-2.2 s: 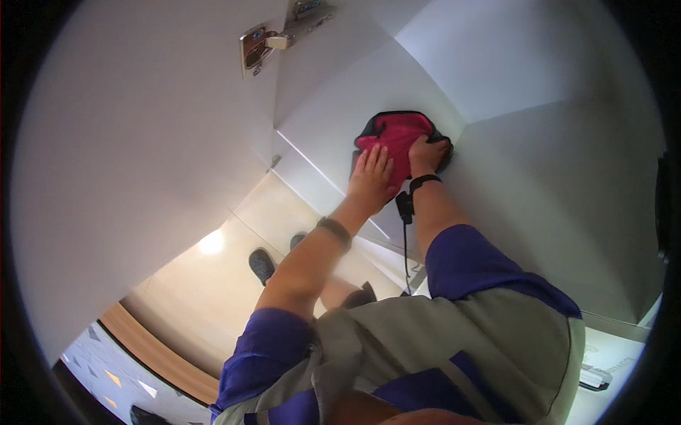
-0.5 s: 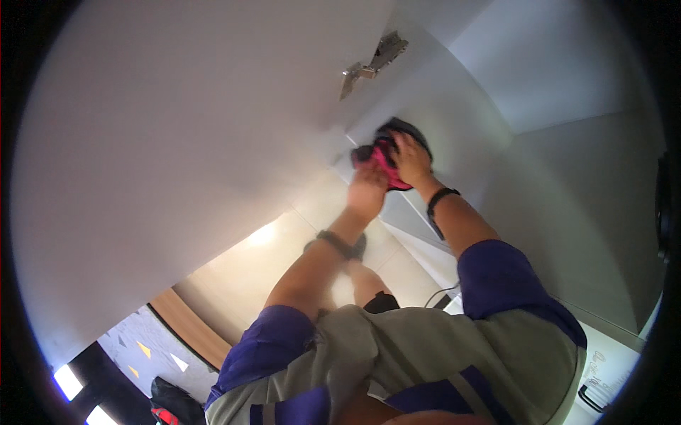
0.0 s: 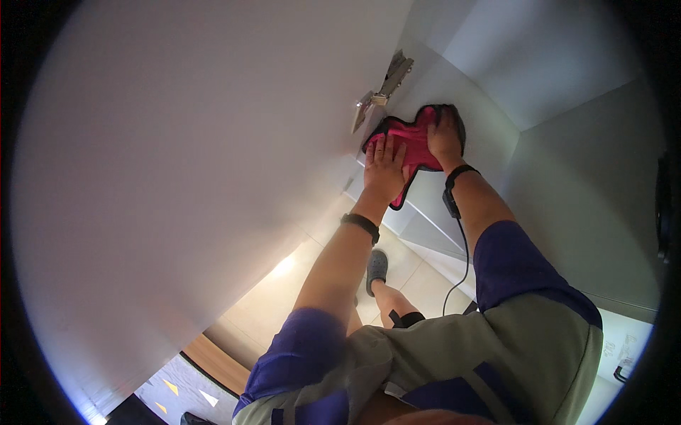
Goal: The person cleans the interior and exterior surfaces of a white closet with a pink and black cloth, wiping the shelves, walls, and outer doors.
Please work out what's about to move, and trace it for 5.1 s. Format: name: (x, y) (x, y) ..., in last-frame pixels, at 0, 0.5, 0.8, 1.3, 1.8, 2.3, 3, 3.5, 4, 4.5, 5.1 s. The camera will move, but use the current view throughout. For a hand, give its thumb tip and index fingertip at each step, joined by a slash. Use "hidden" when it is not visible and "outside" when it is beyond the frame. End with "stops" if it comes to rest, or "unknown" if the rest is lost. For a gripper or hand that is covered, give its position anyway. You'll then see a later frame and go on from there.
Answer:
pink and black cloth: (415, 145) (439, 176) (438, 161) (397, 194) (462, 186) (437, 165) (457, 121) (430, 144) (482, 83) (468, 114) (467, 153)
left hand: (405, 163)/(401, 142) (434, 206)/(427, 178) (432, 187)/(429, 165) (385, 218)/(386, 209) (444, 217)/(445, 206) (422, 195)/(420, 173) (449, 167)/(458, 142) (427, 184)/(434, 166) (468, 131)/(471, 107) (461, 165)/(462, 153) (435, 216)/(422, 181)
right hand: (429, 123)/(440, 107) (454, 153)/(465, 135) (448, 130)/(465, 117) (392, 182)/(398, 166) (486, 155)/(480, 147) (454, 122)/(462, 112) (454, 97)/(449, 93) (429, 115)/(419, 110) (481, 65)/(499, 35) (458, 91)/(455, 74) (477, 107)/(500, 86)

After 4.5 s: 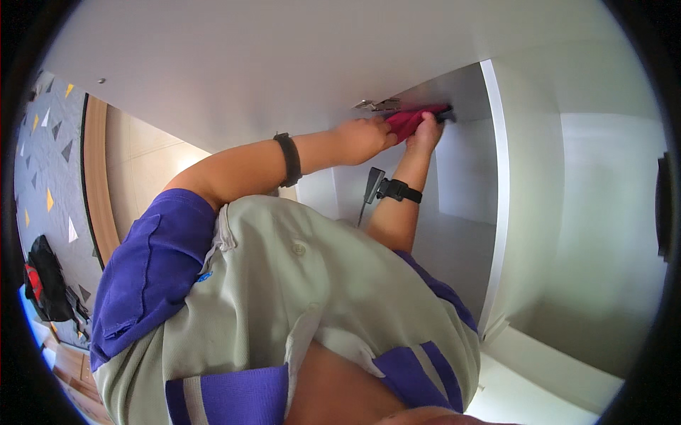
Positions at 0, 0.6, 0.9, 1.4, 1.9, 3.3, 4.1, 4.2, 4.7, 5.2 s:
pink and black cloth: (413, 120) (387, 123) (388, 152) (392, 136) (363, 137) (314, 114) (281, 86) (277, 86) (294, 74) (353, 59)
left hand: (377, 142)/(384, 137) (327, 152)/(338, 118) (341, 153)/(350, 139) (360, 157)/(370, 156) (331, 99)/(350, 99) (271, 95)/(251, 43) (236, 95)/(229, 89) (215, 78)/(205, 75) (233, 75)/(221, 49) (298, 80)/(343, 53)
right hand: (420, 105)/(429, 96) (420, 98)/(451, 106) (423, 137)/(436, 140) (438, 130)/(444, 114) (448, 150)/(440, 130) (394, 126)/(399, 116) (312, 74)/(318, 59) (323, 69)/(328, 54) (360, 47)/(368, 36) (373, 56)/(385, 46)

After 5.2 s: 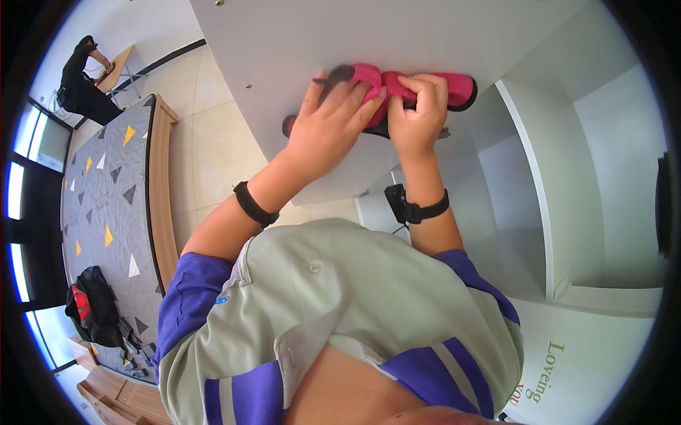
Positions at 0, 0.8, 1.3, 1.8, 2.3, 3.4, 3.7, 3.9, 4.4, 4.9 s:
pink and black cloth: (385, 90) (394, 76) (388, 79) (384, 75) (380, 72) (419, 92) (427, 102) (408, 124) (412, 130) (335, 136)
left hand: (352, 113)/(378, 86) (377, 110)/(392, 83) (379, 117)/(387, 87) (382, 117)/(387, 92) (383, 115)/(388, 87) (392, 114)/(416, 95) (401, 118)/(423, 103) (382, 141)/(399, 127) (382, 141)/(400, 126) (300, 134)/(318, 115)
right hand: (398, 86)/(403, 76) (408, 81)/(409, 67) (405, 88)/(408, 70) (403, 90)/(401, 69) (401, 84)/(407, 78) (427, 90)/(441, 85) (429, 98)/(446, 98) (405, 121)/(419, 119) (416, 123)/(439, 117) (365, 137)/(372, 120)

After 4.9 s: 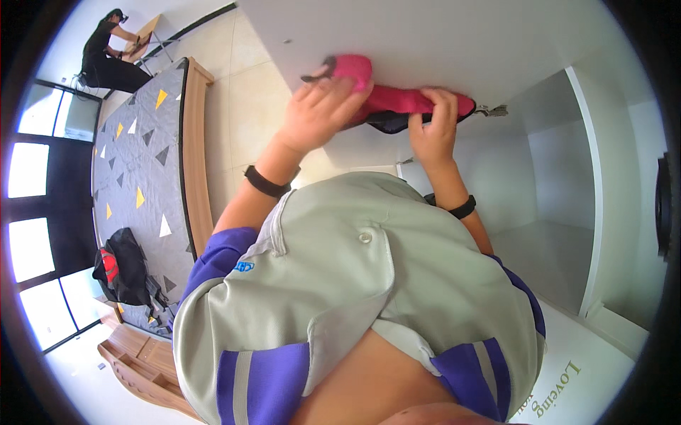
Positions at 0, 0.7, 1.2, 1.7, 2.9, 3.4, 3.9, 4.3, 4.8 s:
pink and black cloth: (385, 102) (340, 103) (340, 109) (363, 109) (370, 141) (397, 80) (373, 121) (398, 59) (419, 124)
left hand: (346, 98)/(368, 78) (328, 96)/(310, 55) (329, 99)/(334, 76) (331, 112)/(330, 94) (378, 127)/(381, 129) (372, 146)/(384, 133) (352, 145)/(355, 132) (366, 115)/(372, 99) (388, 146)/(398, 132)
right hand: (418, 106)/(428, 88) (370, 108)/(365, 96) (362, 110)/(369, 96) (375, 102)/(396, 95) (393, 123)/(384, 116) (389, 97)/(443, 64) (379, 115)/(418, 112) (406, 64)/(470, 22) (438, 120)/(457, 102)

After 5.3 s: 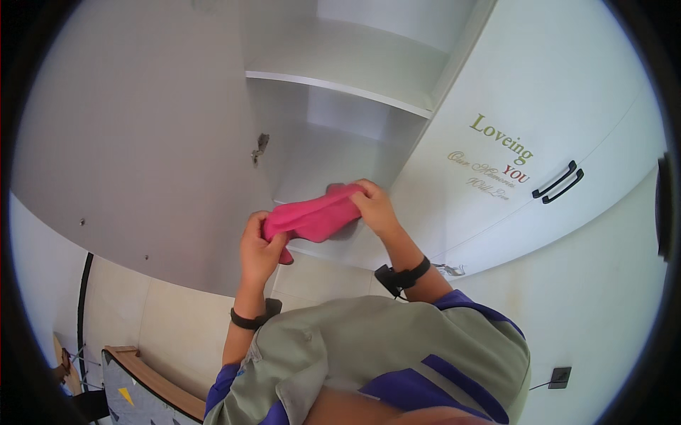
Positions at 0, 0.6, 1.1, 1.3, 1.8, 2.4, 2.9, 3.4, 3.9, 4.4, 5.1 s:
pink and black cloth: (315, 216) (509, 123) (509, 145) (532, 111) (487, 123) (548, 77) (562, 14) (538, 18) (471, 125) (429, 196) (460, 201)
left hand: (279, 226)/(268, 213) (477, 109)/(496, 76) (496, 150)/(514, 121) (514, 110)/(536, 77) (473, 139)/(483, 110) (531, 82)/(553, 60) (547, 3)/outside (509, 15)/outside (442, 145)/(461, 126) (407, 215)/(419, 199) (439, 192)/(414, 188)
right hand: (350, 189)/(344, 185) (530, 141)/(546, 132) (514, 161)/(527, 139) (541, 129)/(560, 104) (490, 140)/(497, 116) (548, 90)/(557, 60) unknown

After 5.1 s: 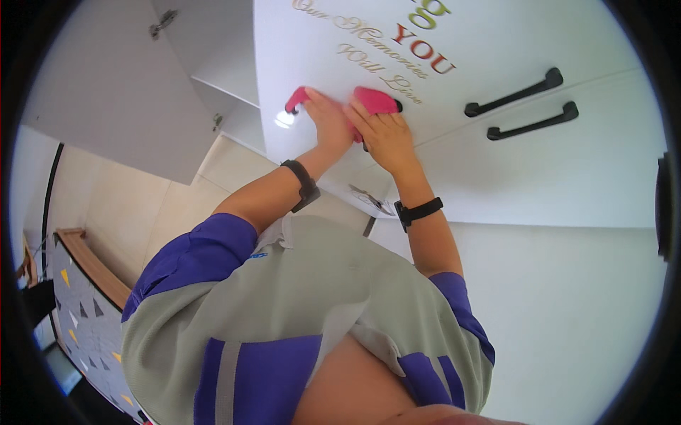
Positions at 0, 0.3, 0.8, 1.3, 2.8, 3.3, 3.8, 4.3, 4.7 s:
pink and black cloth: (356, 106) (385, 137) (469, 40) (402, 111) (516, 80) (464, 84) (465, 99) (591, 17) hidden
left hand: (335, 93)/(311, 85) (376, 118)/(387, 121) (432, 46)/(437, 40) (376, 128)/(388, 112) (511, 74)/(547, 81) (441, 96)/(470, 99) (448, 104)/(473, 106) unknown
right hand: (368, 125)/(350, 102) (393, 138)/(386, 121) (454, 23)/(514, 2) (394, 115)/(419, 92) (488, 78)/(537, 85) (427, 96)/(463, 95) (442, 117)/(469, 108) unknown

